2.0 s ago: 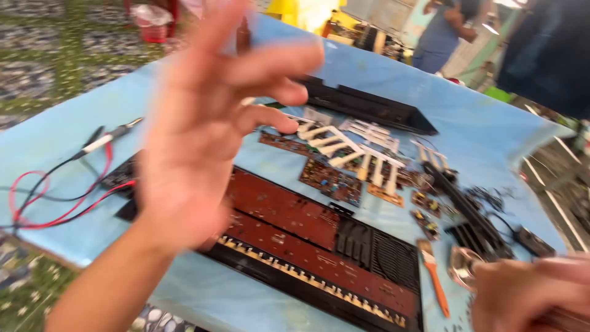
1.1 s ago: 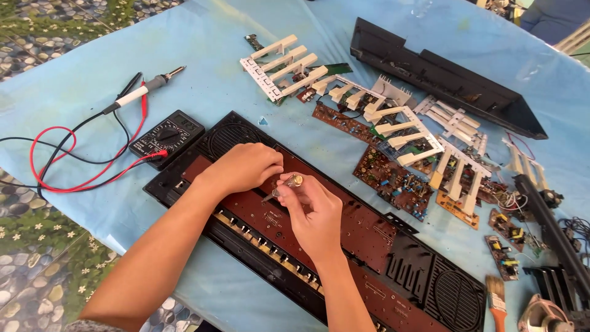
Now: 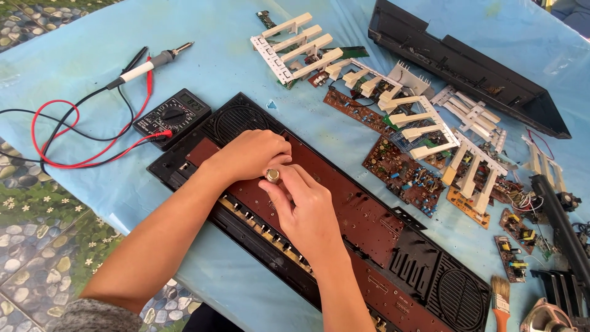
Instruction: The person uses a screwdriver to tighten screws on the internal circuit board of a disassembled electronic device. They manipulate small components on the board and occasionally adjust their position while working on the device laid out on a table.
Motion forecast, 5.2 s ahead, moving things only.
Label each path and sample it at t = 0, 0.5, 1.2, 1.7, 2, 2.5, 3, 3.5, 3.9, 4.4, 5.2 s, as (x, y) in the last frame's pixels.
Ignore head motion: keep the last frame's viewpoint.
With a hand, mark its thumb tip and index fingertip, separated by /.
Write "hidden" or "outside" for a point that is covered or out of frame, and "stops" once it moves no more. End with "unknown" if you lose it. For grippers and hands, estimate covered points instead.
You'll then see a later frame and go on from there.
clear-handled screwdriver with brass cap: (273, 176) (272, 173) hidden hidden hidden hidden hidden hidden (265, 183) (260, 182) (256, 190)
left hand: (289, 158)/(284, 162) (283, 159)/(279, 165) (280, 164)/(280, 164) (284, 169)/(278, 170) (283, 167)/(279, 167) (282, 168)/(277, 165) (281, 163)/(279, 166) (280, 163)/(272, 167) (275, 158)/(277, 162) (274, 159)/(284, 162) (271, 142)/(269, 146)
right hand: (264, 183)/(267, 176) (272, 179)/(268, 155) (260, 183)/(263, 178) (241, 156)/(245, 182) (255, 139)/(268, 183) (280, 137)/(265, 182) (269, 143)/(280, 190) (270, 128)/(278, 175) (292, 130)/(283, 174) (284, 138)/(278, 185) (283, 148)/(286, 195)

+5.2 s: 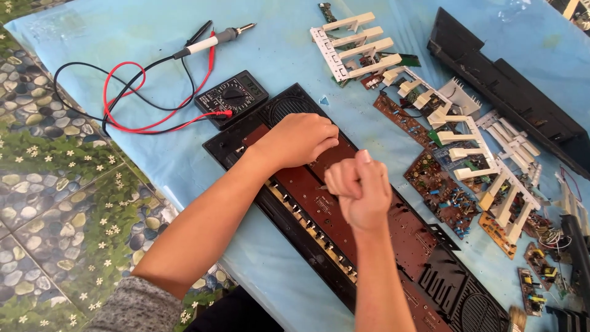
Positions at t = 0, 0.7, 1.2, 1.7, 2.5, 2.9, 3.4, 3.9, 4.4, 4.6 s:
clear-handled screwdriver with brass cap: (327, 187) hidden hidden (329, 180) hidden hidden hidden hidden (338, 174) (332, 173)
left hand: (334, 140)/(328, 143) (324, 133)/(320, 138) (319, 134)/(309, 137) (319, 131)/(311, 134) (317, 133)/(315, 132) (319, 126)/(313, 127) (322, 126)/(316, 130) (321, 125)/(316, 129) stops
right hand: (363, 150)/(356, 197) (339, 142)/(341, 189) (369, 140)/(337, 177) (378, 152)/(338, 183) (327, 132)/(332, 173) (325, 129)/(336, 170) (345, 145)/(322, 185) (358, 138)/(331, 172) (382, 144)/(347, 168) (386, 148)/(348, 169)

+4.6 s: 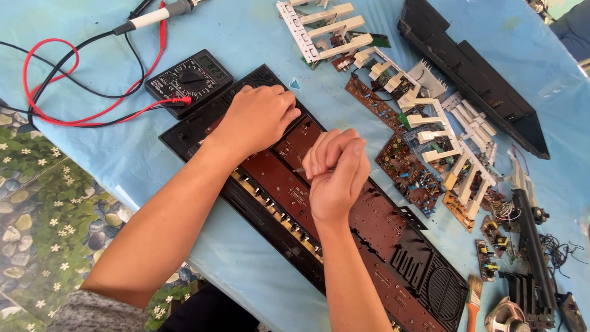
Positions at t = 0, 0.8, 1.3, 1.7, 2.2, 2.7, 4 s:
clear-handled screwdriver with brass cap: (307, 169) hidden hidden hidden hidden hidden (265, 140)
left hand: (294, 107)/(287, 113) (296, 112)/(291, 111) (297, 115)/(293, 115) (296, 113)/(292, 114) (293, 108)/(292, 108) (279, 99)/(276, 103) (273, 95)/(263, 103)
right hand: (363, 141)/(324, 163) (296, 131)/(284, 165) (304, 142)/(298, 183) (292, 146)/(304, 181) (302, 155)/(309, 189) (307, 122)/(299, 167) (291, 98)/(268, 127)

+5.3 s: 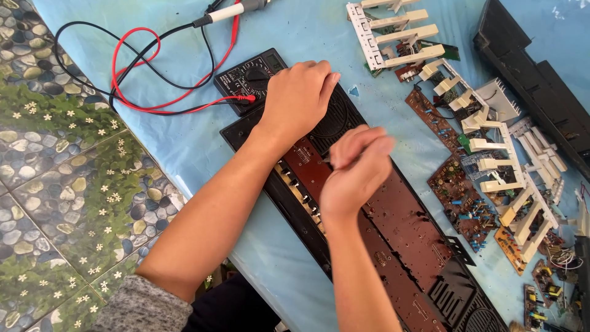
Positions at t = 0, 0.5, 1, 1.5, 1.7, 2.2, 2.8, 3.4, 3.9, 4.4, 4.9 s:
clear-handled screwdriver with brass cap: hidden (462, 313) outside outside outside outside outside outside outside outside outside
left hand: (330, 74)/(323, 88) (402, 126)/(390, 138) outside outside outside outside outside outside outside outside outside
right hand: (385, 143)/(344, 160) (493, 322)/(418, 294) outside outside outside outside outside outside outside outside outside

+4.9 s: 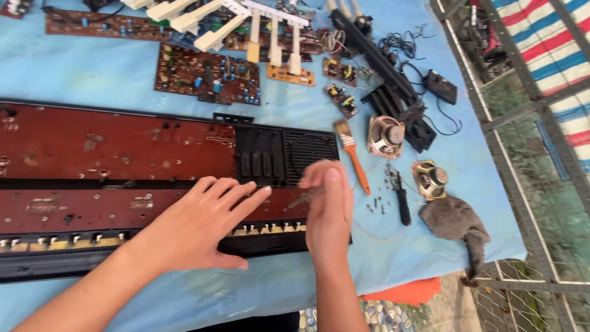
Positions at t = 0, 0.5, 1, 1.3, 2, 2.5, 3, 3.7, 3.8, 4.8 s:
clear-handled screwdriver with brass cap: (307, 196) (293, 198) (304, 196) (293, 198) (308, 189) (299, 194) (301, 208) (300, 199) stops
right hand: (331, 169)/(316, 189) (331, 169)/(317, 202) (330, 166)/(315, 190) (305, 164)/(296, 206) (339, 153)/(321, 182) (318, 158)/(310, 188) (300, 215)/(315, 208) (298, 190)/(320, 194) (298, 189)/(322, 193) (301, 188)/(316, 189)

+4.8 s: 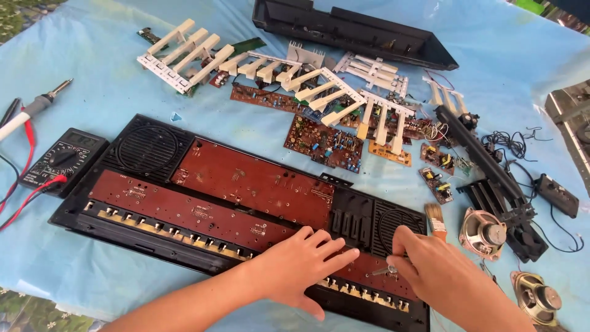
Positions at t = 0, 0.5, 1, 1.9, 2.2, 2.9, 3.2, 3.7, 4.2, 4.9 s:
clear-handled screwdriver with brass cap: (387, 270) (384, 275) (389, 278) (391, 275) (387, 271) (435, 273) (453, 272) (463, 248) (364, 238) (381, 254)
left hand: (322, 320)/(356, 251) (322, 320)/(354, 255) (321, 324)/(354, 255) (321, 322)/(355, 253) (322, 322)/(353, 253) (352, 286)/(363, 269) (360, 276)/(360, 274) (384, 281)/(359, 270) (344, 219)/(331, 231) (323, 165)/(333, 193)
right hand: (390, 259)/(405, 264) (385, 263)/(398, 264) (385, 259)/(402, 266) (388, 262)/(404, 270) (387, 258)/(404, 265) (426, 278)/(433, 277) (488, 237)/(462, 257) (500, 237)/(471, 237) (342, 227)/(342, 225) (357, 230)/(358, 231)

